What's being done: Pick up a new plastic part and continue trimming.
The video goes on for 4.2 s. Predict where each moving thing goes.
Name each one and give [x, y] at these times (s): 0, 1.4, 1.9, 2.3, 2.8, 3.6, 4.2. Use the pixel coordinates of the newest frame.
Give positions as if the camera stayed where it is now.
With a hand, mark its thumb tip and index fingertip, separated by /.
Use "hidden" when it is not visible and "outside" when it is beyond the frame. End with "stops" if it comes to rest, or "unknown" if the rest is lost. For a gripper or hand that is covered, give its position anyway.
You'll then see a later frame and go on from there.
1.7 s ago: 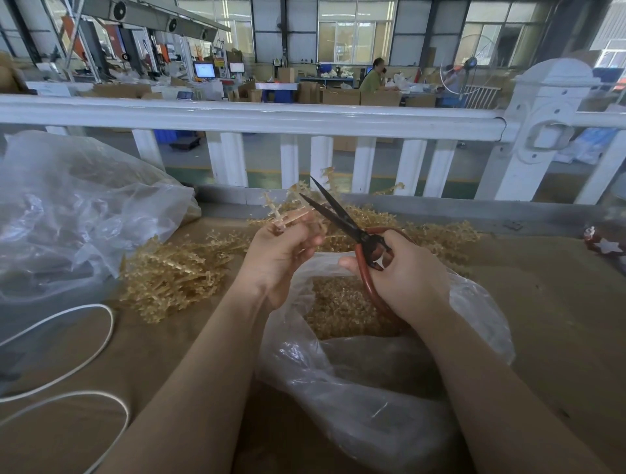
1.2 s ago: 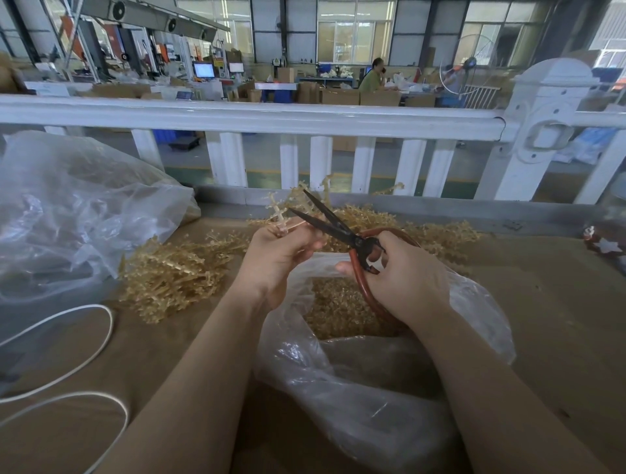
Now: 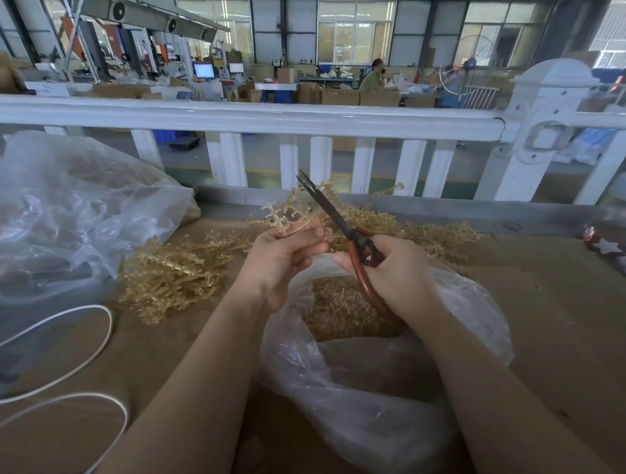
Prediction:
gold plastic sprig: [295, 215] [304, 224] [307, 226] [307, 229] [304, 233] stops
left hand: [324, 234]/[326, 231] [314, 235]/[323, 237] [315, 229]/[318, 231] [317, 232]/[320, 233] [316, 232]/[319, 230] [311, 232]/[317, 228] [309, 227]/[319, 225]
right hand: [332, 254]/[350, 264] [328, 261]/[358, 244] [331, 261]/[360, 249] [332, 263]/[356, 245] [331, 263]/[353, 247] [330, 260]/[361, 252] [329, 264]/[354, 249]

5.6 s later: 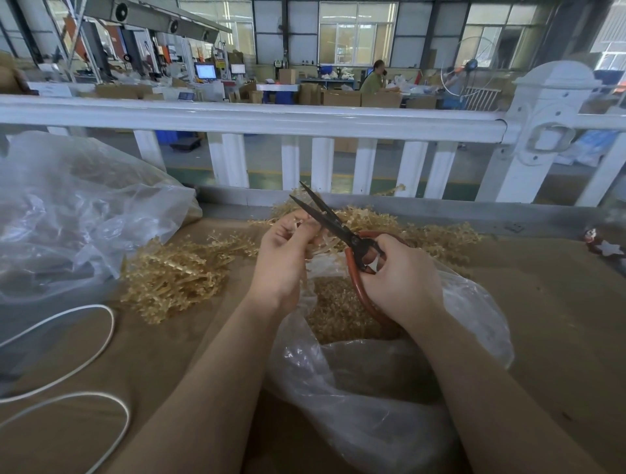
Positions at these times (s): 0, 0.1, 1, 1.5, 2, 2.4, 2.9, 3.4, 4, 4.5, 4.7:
red-handled scissors: [356, 241] [356, 242] [356, 238] [357, 232] [398, 213] [370, 224] [356, 246] stops
gold plastic sprig: [309, 233] [309, 233] [311, 231] [324, 233] [348, 223] [335, 226] [304, 212] [299, 211] [300, 207] [295, 205] [296, 202]
left hand: [316, 222]/[325, 226] [316, 221]/[326, 226] [296, 215]/[303, 219] [321, 219]/[322, 223] [349, 252]/[352, 253] [313, 219]/[316, 222] [315, 230]/[315, 222] [317, 230]/[315, 226] [317, 229]/[324, 227] [318, 230]/[321, 228] [317, 236]/[321, 227]
right hand: [346, 253]/[363, 256] [346, 253]/[363, 256] [342, 261]/[345, 268] [336, 252]/[345, 262] [372, 227]/[375, 243] [350, 242]/[360, 251] [333, 263]/[356, 247] [340, 259]/[367, 253] [339, 259]/[368, 250] [336, 259]/[363, 254] [339, 261]/[363, 247]

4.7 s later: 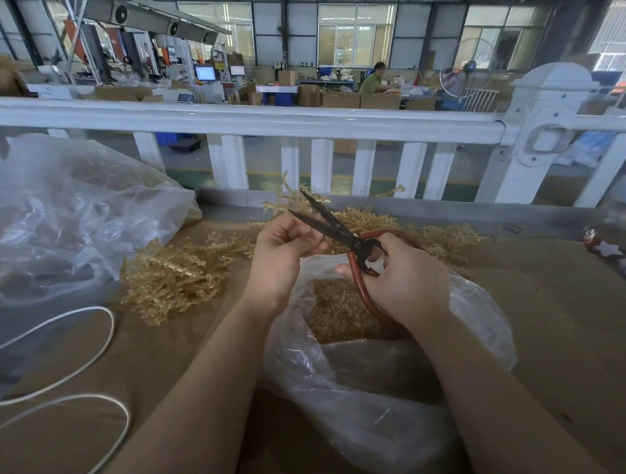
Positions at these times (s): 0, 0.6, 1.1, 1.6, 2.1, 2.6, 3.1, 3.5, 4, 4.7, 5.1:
red-handled scissors: [357, 244] [355, 246] [356, 247] [357, 246] [364, 231] [363, 234] [353, 242] [357, 241] [357, 242] [357, 244] [356, 247]
gold plastic sprig: [295, 204] [302, 205] [302, 206] [306, 210] [328, 223] [337, 242] [332, 228] [325, 227] [331, 234] [332, 232] [319, 233]
left hand: [316, 237]/[321, 229] [315, 240]/[323, 235] [313, 242]/[324, 232] [318, 246]/[328, 241] [339, 245]/[345, 242] [339, 231]/[339, 241] [329, 230]/[322, 228] [318, 228]/[323, 232] [325, 237]/[324, 233] [326, 236]/[327, 233] [309, 233]/[307, 234]
right hand: [338, 262]/[363, 249] [336, 263]/[359, 253] [336, 264]/[360, 250] [338, 264]/[362, 252] [344, 249]/[352, 254] [347, 254]/[351, 256] [333, 264]/[349, 254] [336, 259]/[361, 244] [334, 258]/[365, 250] [335, 259]/[366, 256] [336, 266]/[365, 255]

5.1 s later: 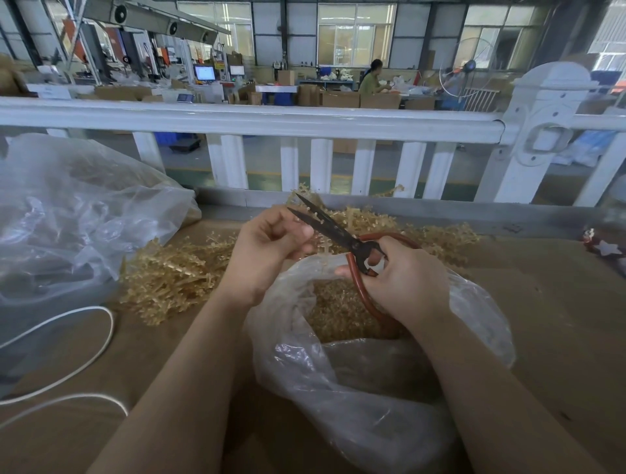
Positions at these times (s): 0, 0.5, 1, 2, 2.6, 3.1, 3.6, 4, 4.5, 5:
red-handled scissors: [356, 246] [355, 247] [355, 245] [354, 245] [386, 218] [381, 223] [371, 225] [370, 222] [384, 216] [383, 215]
gold plastic sprig: [319, 233] [320, 241] [326, 247] [328, 253] [343, 235] [344, 235] [344, 258] [334, 246] [328, 234] [329, 246]
left hand: [309, 233]/[306, 233] [306, 229]/[308, 229] [311, 230]/[321, 225] [312, 231]/[320, 228] [332, 250]/[333, 245] [346, 230]/[309, 175] [351, 250]/[351, 252] [337, 253]/[328, 257] [335, 233]/[334, 239] [343, 248]/[340, 244]
right hand: [336, 265]/[365, 255] [333, 265]/[358, 254] [335, 264]/[358, 253] [333, 265]/[353, 252] [361, 235]/[358, 247] [358, 250]/[360, 258] [350, 251]/[352, 250] [348, 242]/[357, 241] [362, 229]/[359, 248] [355, 236]/[360, 240]

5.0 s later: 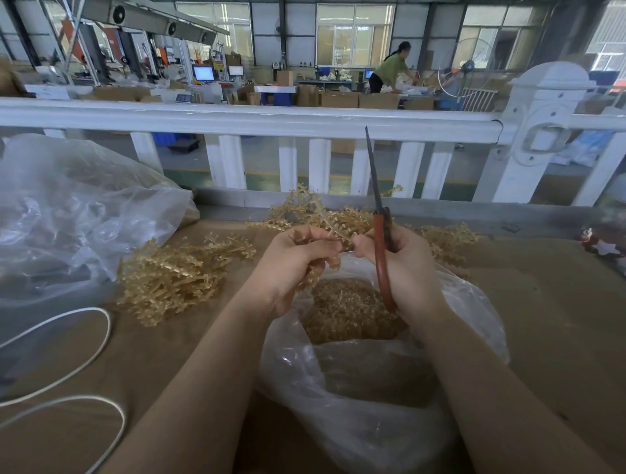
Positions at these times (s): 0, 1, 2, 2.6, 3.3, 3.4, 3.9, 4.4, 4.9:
red-handled scissors: [380, 215] [366, 220] [346, 246] [348, 248] [347, 248] [346, 249] [346, 251] [347, 250] [350, 246]
gold plastic sprig: [327, 246] [321, 253] [282, 220] [282, 221] [286, 228] [288, 232] [291, 244] [295, 245] [291, 233]
left hand: [341, 248]/[337, 244] [335, 242]/[335, 243] [308, 226]/[312, 226] [306, 228]/[307, 229] [309, 234]/[311, 234] [310, 240]/[313, 238] [317, 247]/[321, 248] [321, 251]/[321, 253] [313, 234]/[313, 240]
right hand: [353, 237]/[358, 241] [339, 242]/[349, 249] [325, 267]/[347, 247] [325, 269]/[347, 250] [329, 270]/[352, 257] [328, 270]/[354, 260] [327, 274]/[353, 266] [329, 271]/[354, 262] [331, 266]/[348, 257]

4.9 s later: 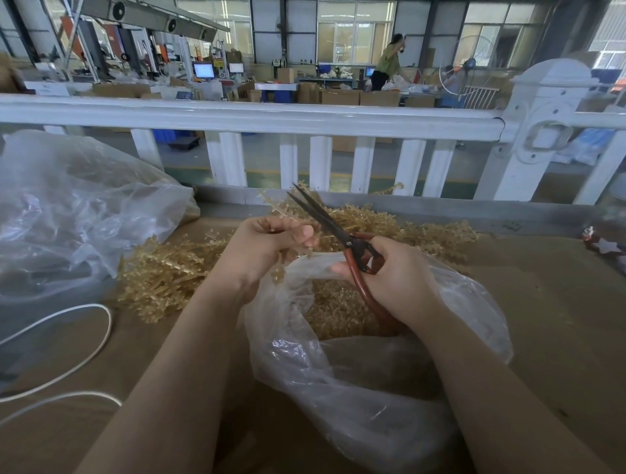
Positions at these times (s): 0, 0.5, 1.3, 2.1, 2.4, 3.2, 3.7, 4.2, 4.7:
red-handled scissors: [351, 243] [368, 223] [365, 225] [353, 241] stops
gold plastic sprig: [291, 231] [320, 253] [324, 232] [311, 244] [311, 243] [311, 248] [314, 249] [318, 250] [323, 254]
left hand: [314, 231]/[313, 237] [345, 254]/[346, 250] [329, 230]/[332, 235] [317, 231]/[326, 229] [320, 229]/[328, 230] [308, 224]/[317, 216] [309, 221]/[313, 223] [310, 227]/[315, 225] [316, 231]/[316, 220]
right hand: [332, 264]/[349, 255] [345, 242]/[351, 253] [346, 244]/[353, 256] [331, 260]/[360, 247] [330, 259]/[362, 250] [332, 262]/[355, 248] [331, 263]/[351, 246] stops

